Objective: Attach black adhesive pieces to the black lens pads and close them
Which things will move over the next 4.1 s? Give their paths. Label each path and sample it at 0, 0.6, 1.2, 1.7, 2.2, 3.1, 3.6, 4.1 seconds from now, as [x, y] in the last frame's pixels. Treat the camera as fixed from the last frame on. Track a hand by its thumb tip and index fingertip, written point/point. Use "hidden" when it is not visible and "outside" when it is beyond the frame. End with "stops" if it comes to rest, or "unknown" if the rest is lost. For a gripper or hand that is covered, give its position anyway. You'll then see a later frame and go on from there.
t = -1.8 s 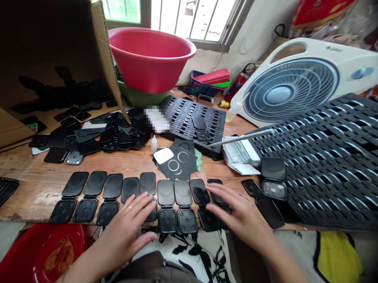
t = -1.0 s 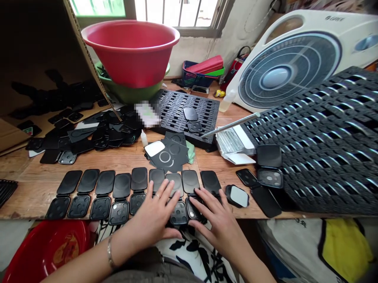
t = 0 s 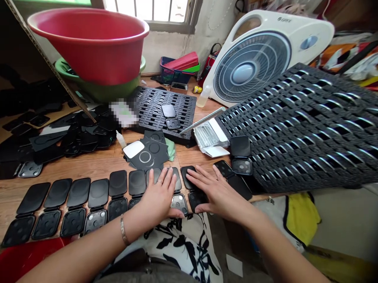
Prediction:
long silver rod of stacked disc magnets: [204, 120] [204, 120] [218, 112] [262, 189] [243, 196] [251, 207] [219, 174] [226, 185]
left hand: [185, 215]/[177, 176] [185, 215]/[177, 177] [178, 157]/[179, 137] [194, 214]/[193, 183] [198, 212]/[192, 182] [198, 208]/[192, 182] [198, 208]/[192, 182] [196, 211]/[191, 180]
right hand: [196, 203]/[183, 175] [195, 207]/[182, 176] [190, 120]/[189, 125] [217, 193]/[211, 192] [198, 193]/[196, 192] [192, 198]/[190, 197] stops

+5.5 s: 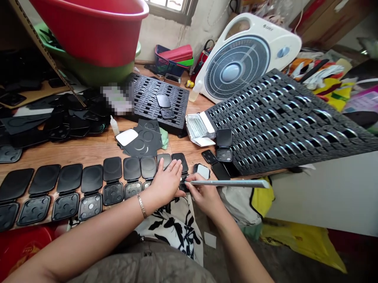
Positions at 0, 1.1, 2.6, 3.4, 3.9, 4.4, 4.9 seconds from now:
long silver rod of stacked disc magnets: [224, 183] [237, 179] [216, 174] [207, 170] [182, 159] [192, 167] [194, 176]
right hand: [187, 181]/[187, 182] [194, 187]/[192, 188] [177, 179]/[175, 179] [169, 180]/[168, 180] [164, 181]/[163, 183] [168, 182]/[167, 184] [169, 184]/[166, 186]

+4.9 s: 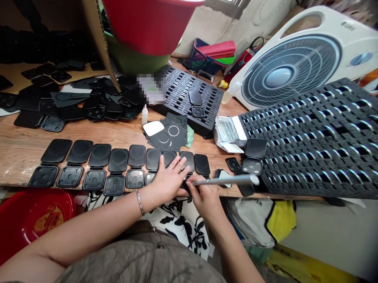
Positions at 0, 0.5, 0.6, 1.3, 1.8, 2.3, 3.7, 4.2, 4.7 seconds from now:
long silver rod of stacked disc magnets: [220, 181] [242, 193] [236, 190] [223, 173] [220, 177] [244, 177] [205, 166] [191, 168] [204, 172]
right hand: [190, 183]/[187, 185] [196, 188]/[193, 190] [196, 188]/[193, 190] [195, 190]/[193, 194] [185, 186]/[183, 186] [197, 187]/[195, 189] [177, 183]/[176, 184] [167, 176]/[164, 177] [173, 181]/[171, 182]

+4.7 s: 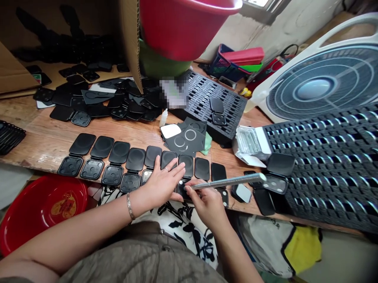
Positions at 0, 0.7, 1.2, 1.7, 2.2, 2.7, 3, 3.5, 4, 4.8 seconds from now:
long silver rod of stacked disc magnets: [224, 182] [233, 195] [227, 188] [242, 194] [204, 200] [231, 189] [210, 194] [257, 181] [199, 173] [193, 174]
left hand: [184, 200]/[187, 173] [185, 200]/[187, 172] [186, 201]/[187, 172] [185, 200]/[187, 172] [182, 199]/[188, 173] [182, 201]/[187, 173] [183, 198]/[187, 173] [184, 206]/[188, 169] [167, 197]/[170, 169] [167, 198]/[170, 167]
right hand: [189, 186]/[186, 188] [194, 193]/[190, 195] [193, 193]/[190, 197] [195, 201]/[192, 204] [183, 192]/[178, 195] [187, 195]/[185, 196] [182, 192]/[179, 194] [199, 188]/[199, 182] [174, 180]/[172, 179] [165, 178]/[162, 178]

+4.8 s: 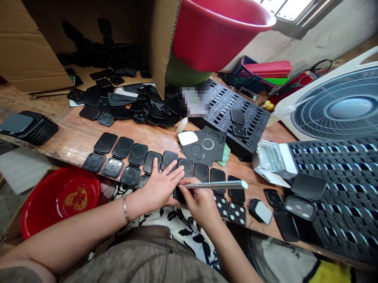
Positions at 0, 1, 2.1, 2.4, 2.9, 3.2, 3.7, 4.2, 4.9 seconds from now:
long silver rod of stacked disc magnets: [213, 185] [204, 177] [218, 198] [216, 195] [238, 203] [219, 205] [238, 197] [200, 200] [200, 194]
right hand: [182, 185]/[179, 185] [183, 190]/[182, 196] [188, 198]/[185, 200] [188, 197]/[186, 201] [193, 202]/[189, 204] [188, 200]/[185, 202] [195, 206]/[191, 207] [176, 196]/[174, 201] [176, 198]/[174, 203]

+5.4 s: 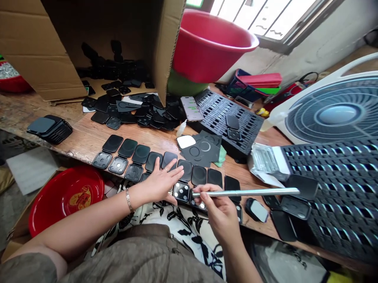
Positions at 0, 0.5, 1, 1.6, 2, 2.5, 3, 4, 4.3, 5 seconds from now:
long silver rod of stacked disc magnets: [245, 193] [224, 189] [199, 174] [191, 167] [185, 164] [179, 163] [192, 173] [190, 184] [188, 171] [177, 179]
left hand: [176, 203]/[187, 173] [188, 199]/[184, 200] [164, 189]/[170, 168] [165, 185]/[170, 168] [164, 186]/[168, 154] [164, 185]/[168, 155] [164, 187]/[171, 168] [164, 186]/[172, 167] [164, 187]/[172, 168] [164, 194]/[171, 168]
right hand: [202, 192]/[200, 189] [191, 193]/[187, 191] [174, 176]/[173, 177] [170, 180]/[170, 185] [164, 170]/[162, 172] [163, 176]/[162, 181] [168, 175]/[166, 179] [169, 183]/[167, 188] [168, 183]/[168, 189] [161, 181]/[159, 184]

